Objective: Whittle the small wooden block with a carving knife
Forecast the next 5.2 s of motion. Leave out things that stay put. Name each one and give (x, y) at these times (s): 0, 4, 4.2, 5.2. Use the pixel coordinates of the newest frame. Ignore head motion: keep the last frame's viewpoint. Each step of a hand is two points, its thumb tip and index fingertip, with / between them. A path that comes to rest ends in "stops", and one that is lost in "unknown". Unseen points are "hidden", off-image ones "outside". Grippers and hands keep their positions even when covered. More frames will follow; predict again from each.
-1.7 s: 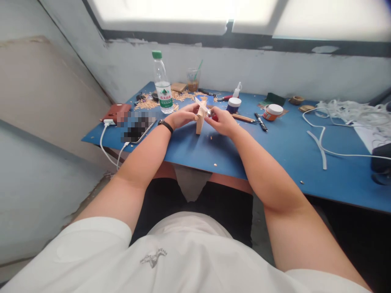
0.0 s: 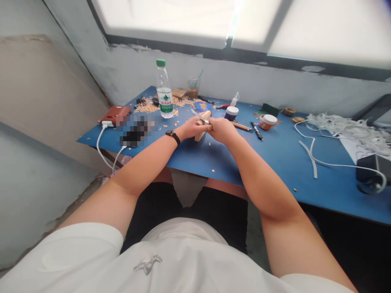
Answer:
left hand: (215, 129)/(209, 126) (205, 134)/(204, 97) (205, 136)/(204, 103) (213, 129)/(210, 114)

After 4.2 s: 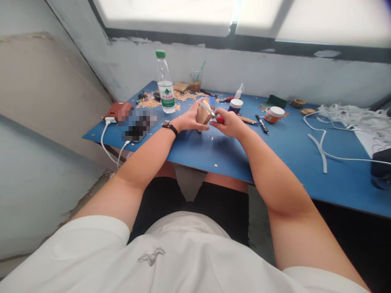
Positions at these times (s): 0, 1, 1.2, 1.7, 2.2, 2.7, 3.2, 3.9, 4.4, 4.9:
red-handled carving knife: (216, 116) (208, 119) stops
left hand: (207, 131)/(207, 96) (216, 123)/(212, 107) (216, 122)/(212, 108) (216, 124)/(213, 113) unknown
right hand: (206, 124)/(211, 119) (213, 126)/(210, 123) (211, 124)/(210, 122) (209, 125)/(212, 124) (210, 126)/(213, 126) (209, 125)/(213, 126) (211, 124)/(214, 126) (215, 122)/(216, 124) (215, 123)/(215, 124) (212, 124)/(214, 123)

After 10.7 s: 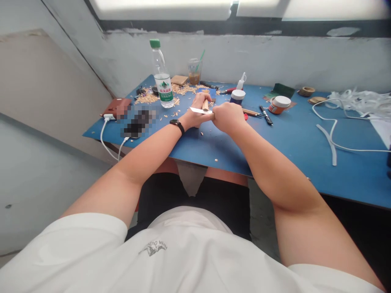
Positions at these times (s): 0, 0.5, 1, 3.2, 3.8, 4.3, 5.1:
small wooden block: (205, 106) (205, 106) (207, 106) (202, 116) (203, 119) stops
left hand: (213, 114)/(210, 103) (213, 114)/(212, 102) (216, 116)/(213, 103) (207, 107)/(214, 99) (210, 97)/(211, 108) unknown
right hand: (216, 115)/(214, 117) (215, 116)/(214, 117) (213, 118)/(214, 119) (208, 115)/(216, 115) (210, 119)/(219, 121) (208, 122)/(220, 124) (207, 121)/(219, 125)

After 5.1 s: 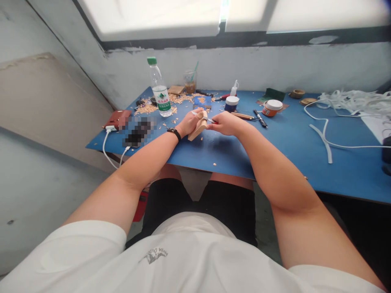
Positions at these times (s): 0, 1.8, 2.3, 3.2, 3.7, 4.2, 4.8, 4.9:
right hand: (204, 127)/(216, 130) (204, 129)/(213, 128) (205, 126)/(208, 125) (204, 125)/(206, 128) (205, 123)/(211, 123) (206, 125)/(211, 130) (209, 123)/(211, 124) (208, 122)/(211, 123)

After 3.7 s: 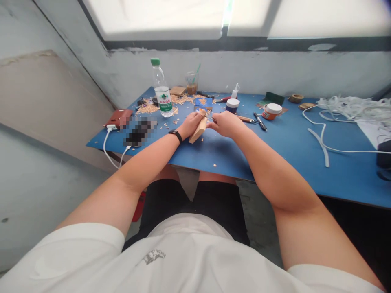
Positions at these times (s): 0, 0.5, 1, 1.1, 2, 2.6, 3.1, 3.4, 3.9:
right hand: (206, 124)/(212, 125) (207, 126)/(211, 132) (210, 124)/(212, 125) (209, 124)/(212, 125) (205, 128)/(211, 134) (204, 127)/(213, 130) (205, 129)/(210, 133) (205, 125)/(209, 130) (201, 127)/(211, 129)

